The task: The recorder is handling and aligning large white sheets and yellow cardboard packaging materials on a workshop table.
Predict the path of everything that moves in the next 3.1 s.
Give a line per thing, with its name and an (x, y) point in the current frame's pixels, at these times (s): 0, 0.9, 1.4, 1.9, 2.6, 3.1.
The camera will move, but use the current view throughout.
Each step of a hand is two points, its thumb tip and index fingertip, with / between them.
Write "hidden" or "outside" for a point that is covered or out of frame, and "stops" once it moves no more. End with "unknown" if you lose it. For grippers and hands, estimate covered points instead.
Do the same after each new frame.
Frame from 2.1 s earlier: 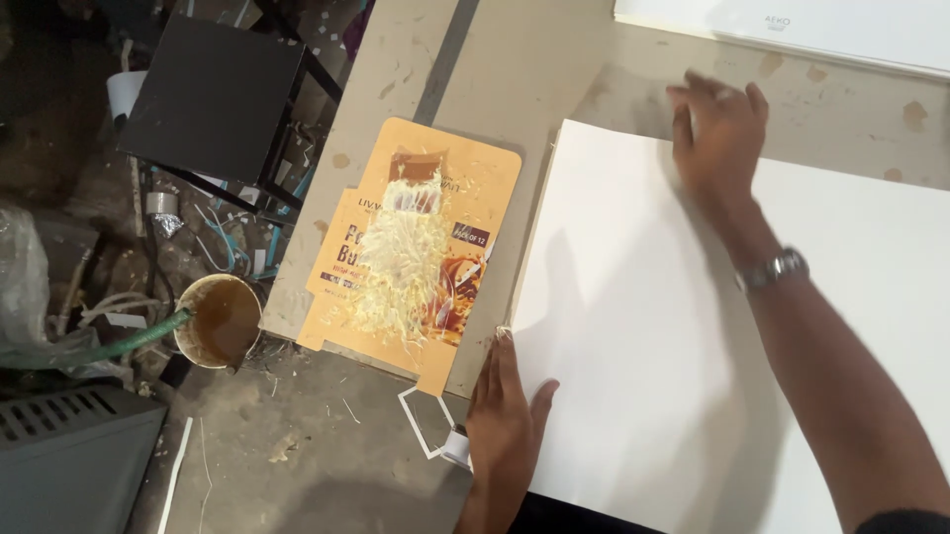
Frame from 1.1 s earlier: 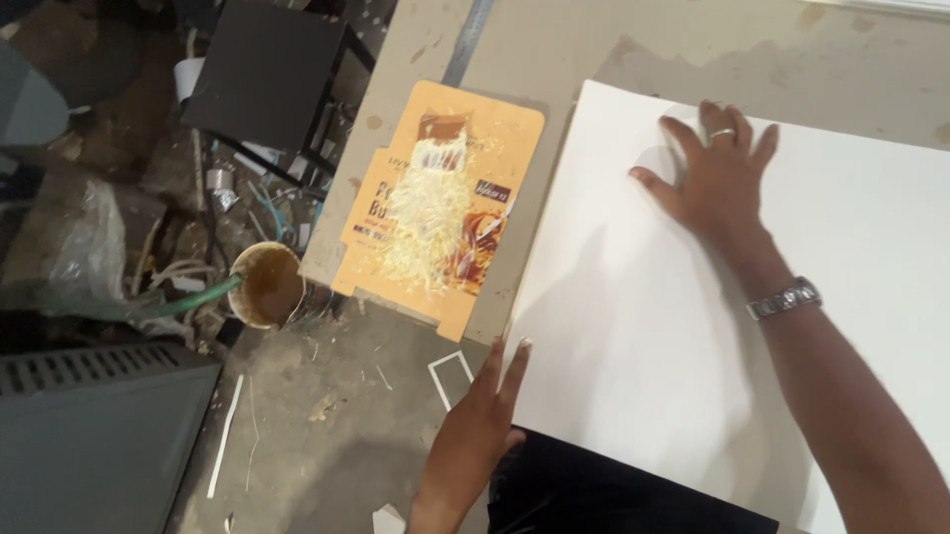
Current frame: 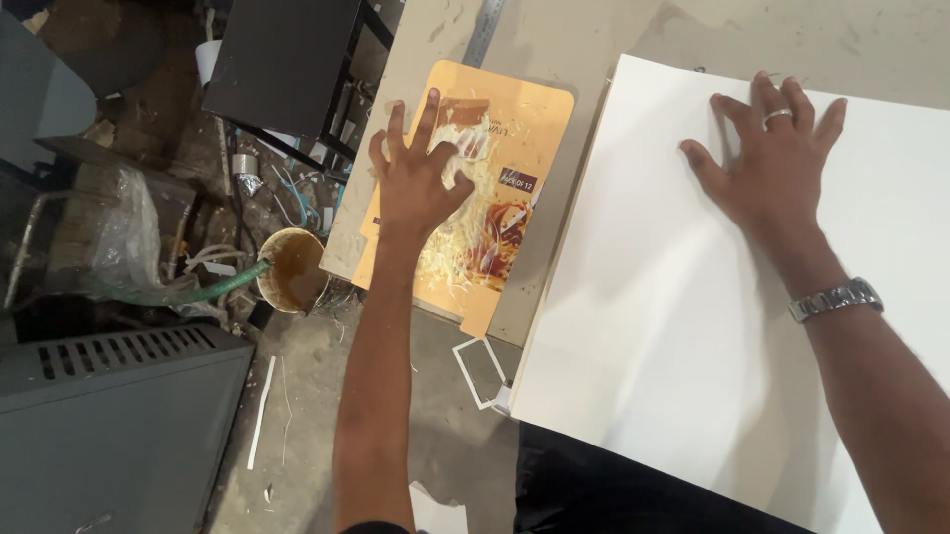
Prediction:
left hand: (454, 177)/(450, 160) (564, 171)/(588, 129) (575, 105)/(616, 76) (563, 108)/(609, 94) (565, 101)/(609, 90) (564, 112)/(611, 104)

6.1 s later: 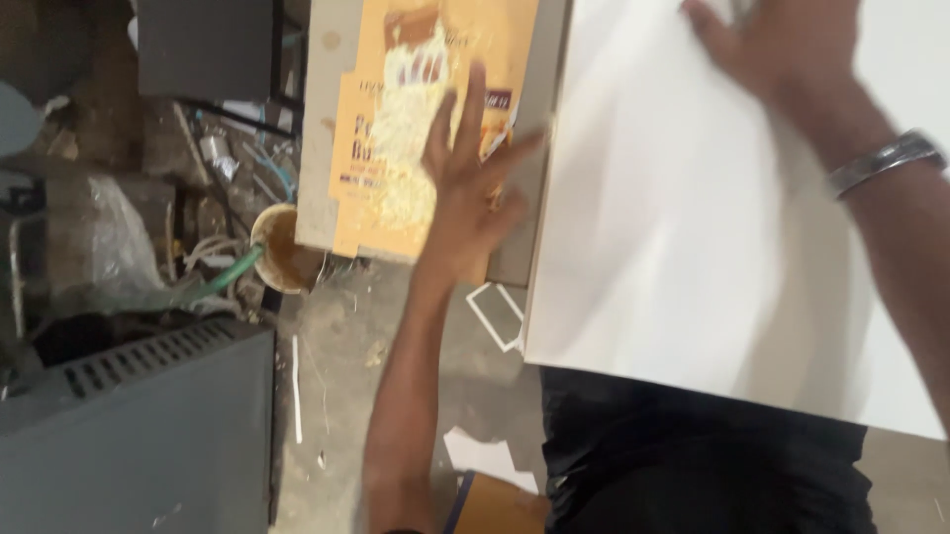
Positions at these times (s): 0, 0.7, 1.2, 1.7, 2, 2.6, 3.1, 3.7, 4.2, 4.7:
large white sheet: (772, 171) (772, 171) (772, 171) (772, 171) (772, 171) (833, 228) (932, 156) outside outside outside
left hand: (508, 198)/(542, 140) (508, 44)/(566, 22) (525, 295)/(539, 282) (508, 362)/(539, 348) (569, 401)/(589, 393) (608, 404)/(630, 304) (515, 330)/(481, 327) (552, 303)/(465, 282) (555, 297)/(476, 278) (561, 299)/(487, 281)
right hand: (699, 22)/outside (677, 52)/(712, 5) (691, 52)/outside (711, 51)/(745, 40) (690, 52)/(722, 18) (711, 428)/(718, 328) (761, 311)/(783, 278) (663, 73)/(613, 9) outside outside

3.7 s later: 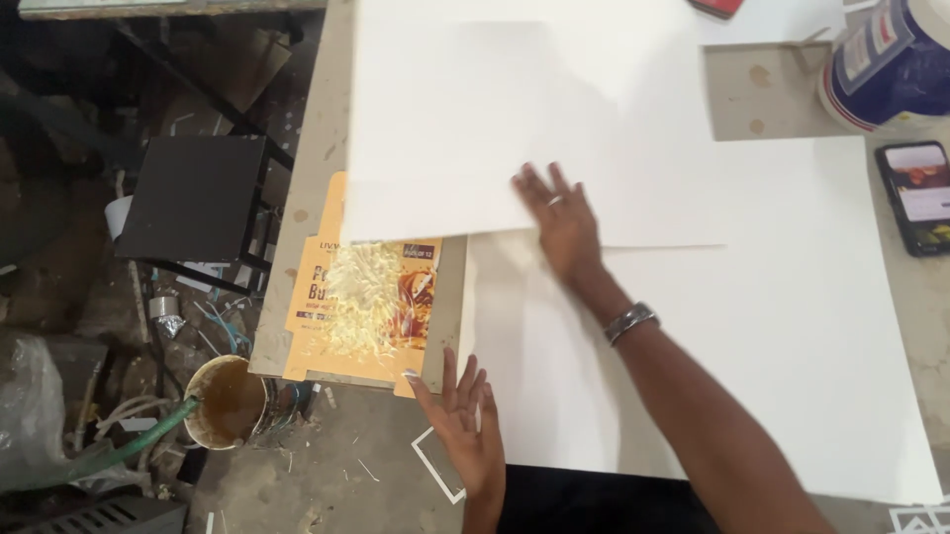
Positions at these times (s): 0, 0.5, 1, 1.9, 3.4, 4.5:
large white sheet: (531, 104) (609, 60) (639, 48) (647, 45) (618, 43) hidden
yellow cardboard packaging with glue: (365, 289) (365, 289) (365, 289) (365, 289) (365, 289) (371, 268)
left hand: (484, 390)/(407, 372) (487, 390)/(418, 371) (493, 395)/(427, 374) (493, 393)/(437, 368) (366, 265)/(350, 240) (334, 285)/(327, 269)
right hand: (554, 220)/(516, 179) (609, 128)/(587, 96) (616, 88)/(608, 61) (625, 99)/(609, 65) (554, 205)/(553, 201) (561, 206)/(561, 204)

